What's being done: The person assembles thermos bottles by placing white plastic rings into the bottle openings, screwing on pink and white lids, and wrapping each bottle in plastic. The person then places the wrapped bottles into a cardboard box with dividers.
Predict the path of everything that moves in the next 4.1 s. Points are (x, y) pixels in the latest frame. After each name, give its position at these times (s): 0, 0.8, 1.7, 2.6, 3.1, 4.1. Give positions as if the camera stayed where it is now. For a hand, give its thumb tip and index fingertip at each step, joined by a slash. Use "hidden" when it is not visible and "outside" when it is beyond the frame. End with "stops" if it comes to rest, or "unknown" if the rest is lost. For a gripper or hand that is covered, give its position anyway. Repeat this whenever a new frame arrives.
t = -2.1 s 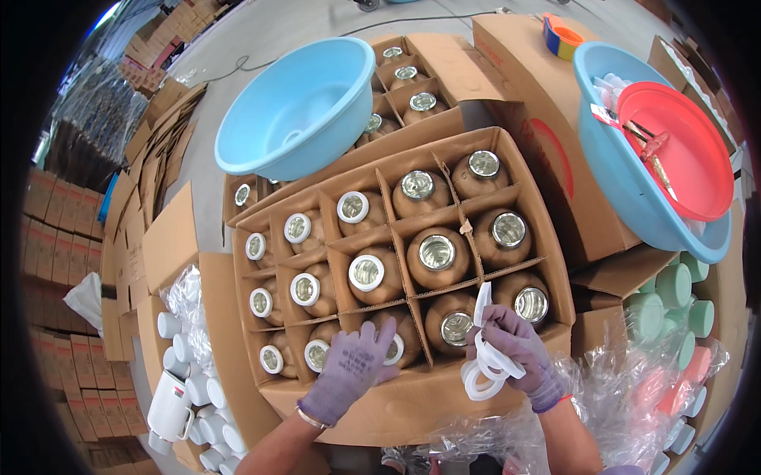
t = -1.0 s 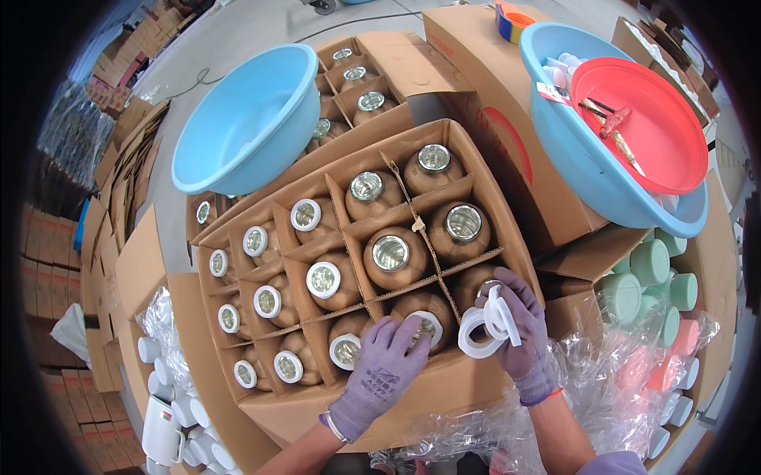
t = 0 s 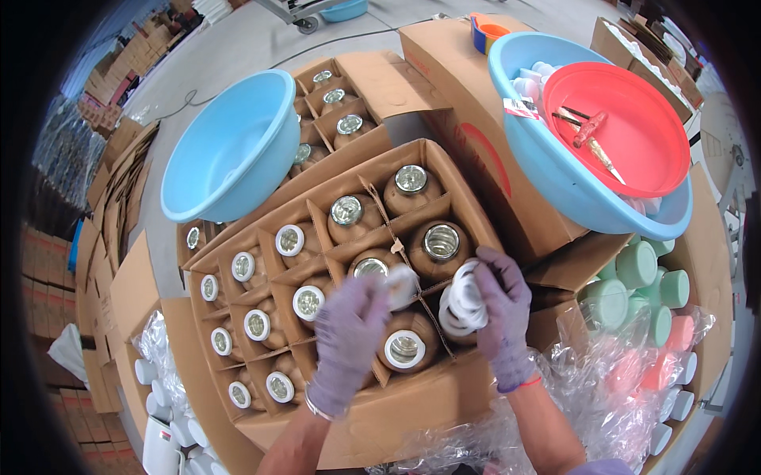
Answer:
bunch of white plastic rings: (463, 303) (461, 299) (450, 301) stops
white plastic ring: (398, 287) (375, 276) stops
white plastic ring: hidden hidden hidden (455, 289) (413, 178) (414, 181)
left hand: (387, 295)/(383, 281) (396, 311)/(397, 282) (333, 218)/(328, 218) (444, 294)/(430, 307) (395, 198)/(400, 183) (388, 205)/(395, 190)
right hand: (481, 270)/(477, 255) (480, 265)/(476, 250) (461, 281)/(461, 260) stops

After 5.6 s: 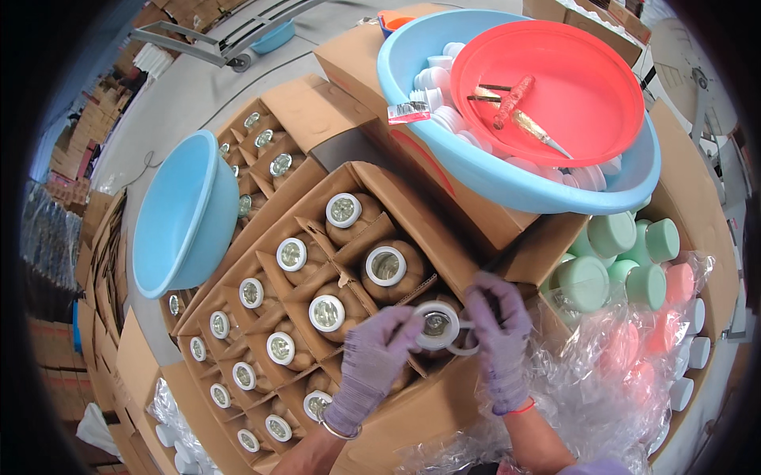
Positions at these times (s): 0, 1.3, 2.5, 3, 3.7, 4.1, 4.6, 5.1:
bunch of white plastic rings: (465, 337) (106, 231) hidden hidden hidden hidden hidden hidden
pink cup lid: hidden hidden outside outside hidden outside (388, 326) (518, 61)
left hand: (416, 320)/(414, 314) (420, 407)/(402, 376) outside outside unknown
right hand: (472, 298)/(477, 281) (90, 206)/(122, 162) (435, 445)/(438, 435) (453, 430)/(456, 419) outside outside (392, 372)/(402, 346) (520, 96)/(524, 68)

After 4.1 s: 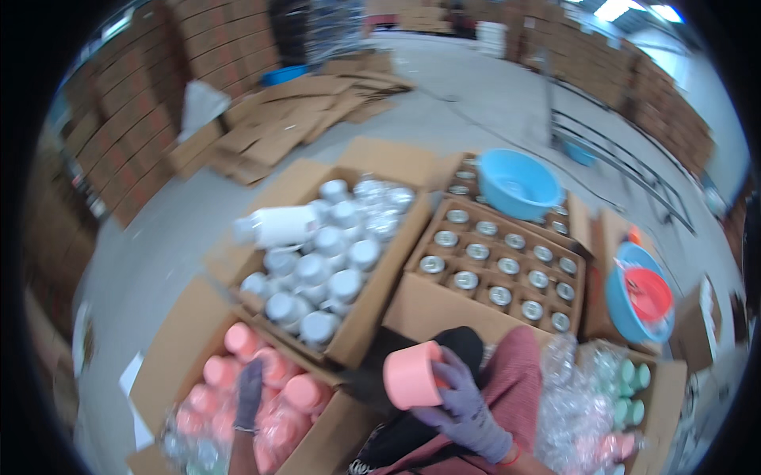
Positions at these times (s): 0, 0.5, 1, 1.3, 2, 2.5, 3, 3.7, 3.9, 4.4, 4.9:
pink thermos body: (269, 380) (334, 376) (416, 363) (467, 351) (491, 386) (482, 404) (513, 403) (496, 415) (497, 408) (492, 403) (492, 403)
pink cup lid: (415, 375) (546, 310) (650, 291) (631, 301) (593, 287) (499, 278) stops
red plastic basin with tools: (647, 293) (647, 293) (647, 293) (645, 297) (600, 271) (499, 266) stops
pink thermos base with black center: hidden hidden hidden hidden (512, 355) (506, 361) (530, 363) (527, 363) (529, 355) (529, 357) (525, 292)
left hand: (272, 386)/(266, 371) (236, 359)/(228, 357) unknown
right hand: (418, 409)/(421, 383) (544, 316)/(550, 316) (640, 294)/(648, 290) (646, 317)/(660, 322) (617, 304)/(620, 298) (527, 321)/(515, 319) (544, 379)/(543, 356) (545, 377)/(547, 347) (543, 382)/(544, 349) (556, 370)/(552, 348) (530, 329)/(534, 311)

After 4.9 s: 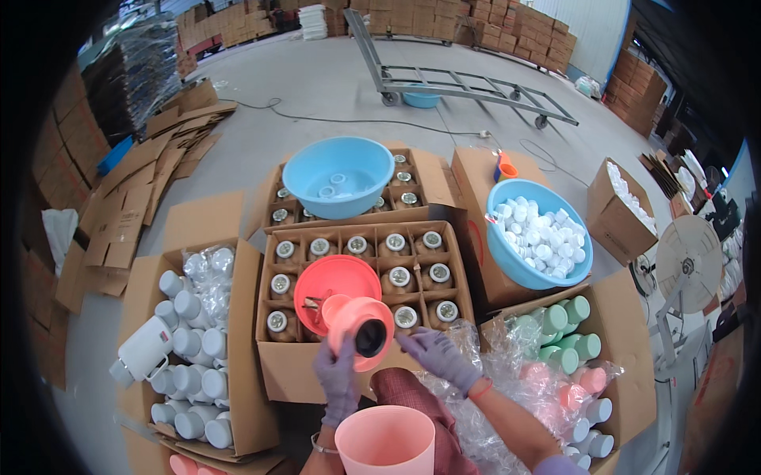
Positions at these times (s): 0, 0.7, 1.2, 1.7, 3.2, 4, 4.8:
silver glass thermos liner: (445, 315) (445, 305) (396, 383) hidden hidden hidden hidden
pink thermos body: (386, 451) (386, 451) (386, 451) (399, 465) (432, 467) outside (425, 465)
pink thermos base with black center: (363, 334) (361, 310) (302, 367) (304, 388) (489, 445) (482, 473) (485, 446)
left hand: (348, 331)/(349, 326) (367, 321)/(389, 312) (354, 371)/(364, 345) (294, 401)/(297, 384) (379, 458)/(385, 455) outside/(370, 468) (370, 458)/(380, 452)
right hand: (406, 349)/(402, 325) (439, 333)/(444, 295) (428, 382)/(436, 320) (379, 445)/(390, 425) (485, 444)/(461, 424) (468, 470)/(457, 428) outside/(462, 417)

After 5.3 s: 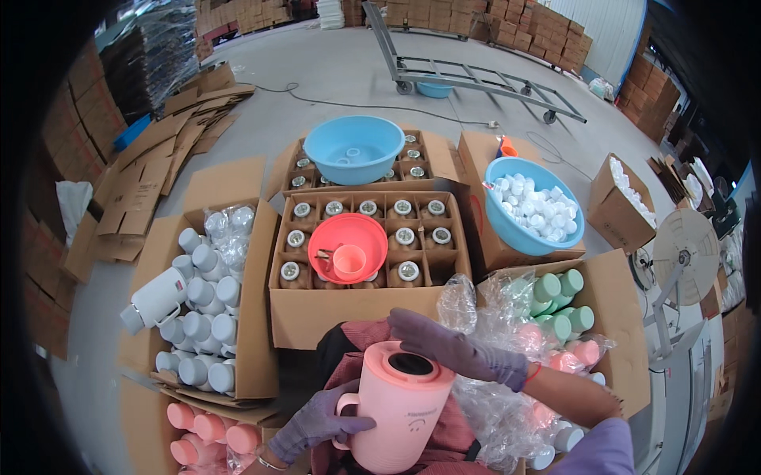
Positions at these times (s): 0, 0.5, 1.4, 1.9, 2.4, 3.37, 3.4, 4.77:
pink thermos body: (397, 416) (403, 413) (323, 326) (334, 322) (271, 334) (293, 360) (293, 362) (386, 365)
pink cup lid: (350, 261) (350, 261) (350, 261) (350, 261) (348, 258) (369, 335) (371, 339) (385, 327)
pink thermos base with black center: (410, 363) (404, 402) hidden hidden hidden hidden hidden hidden
white stopper: hidden hidden hidden (410, 316) (342, 326) hidden hidden hidden
clear plastic bag: hidden hidden (456, 303) (456, 303) (456, 303) (456, 303) (456, 303) (427, 238)
left hand: (376, 423)/(365, 382) (381, 449)/(364, 405) (287, 373)/(305, 365) (289, 378)/(311, 366) (254, 382)/(273, 369) (274, 398)/(303, 375) (273, 400)/(303, 377) (326, 301)/(320, 269)
right hand: (422, 340)/(400, 320) (392, 426)/(361, 395) (541, 229)/(541, 217) (406, 334)/(424, 327) (348, 279)/(357, 276) (404, 377)/(400, 336) (399, 376)/(398, 333) (448, 227)/(440, 231)

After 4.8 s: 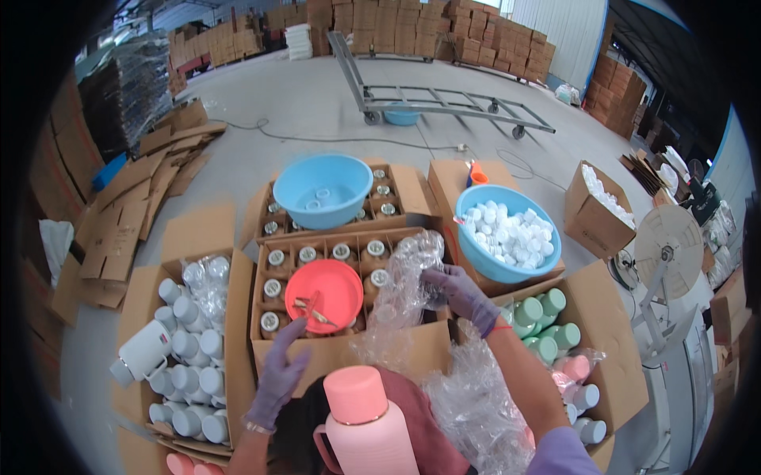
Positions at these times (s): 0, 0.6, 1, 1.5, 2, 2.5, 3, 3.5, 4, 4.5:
pink thermos body: (371, 445) (371, 445) (371, 445) (371, 445) (385, 464) (369, 473) outside hidden hidden hidden
pink cup lid: (356, 394) (356, 394) (356, 394) (356, 394) (377, 405) (347, 416) outside hidden hidden hidden
clear plastic bag: (404, 289) (402, 206) (405, 240) (350, 376) (388, 422) (373, 433) outside hidden hidden hidden
white thermos body: (218, 426) (218, 426) (218, 426) (218, 426) (218, 426) (218, 426) (218, 426) (218, 426) (224, 424) (249, 375)
grey cup lid: (214, 427) (214, 427) (214, 427) (214, 427) (214, 427) (214, 427) (214, 427) (214, 427) (217, 426) (214, 473)
left hand: (310, 356)/(302, 325) (344, 283)/(332, 264) (387, 300)/(399, 299) (338, 447)/(341, 425) (319, 454)/(314, 428) (346, 462)/(339, 440) outside outside (236, 430)/(213, 408) outside/(217, 451)
right hand: (425, 273)/(418, 276) (463, 209)/(453, 194) (405, 309)/(414, 280) (437, 429)/(431, 417) outside outside outside outside (322, 465)/(307, 458) (305, 345)/(310, 306)

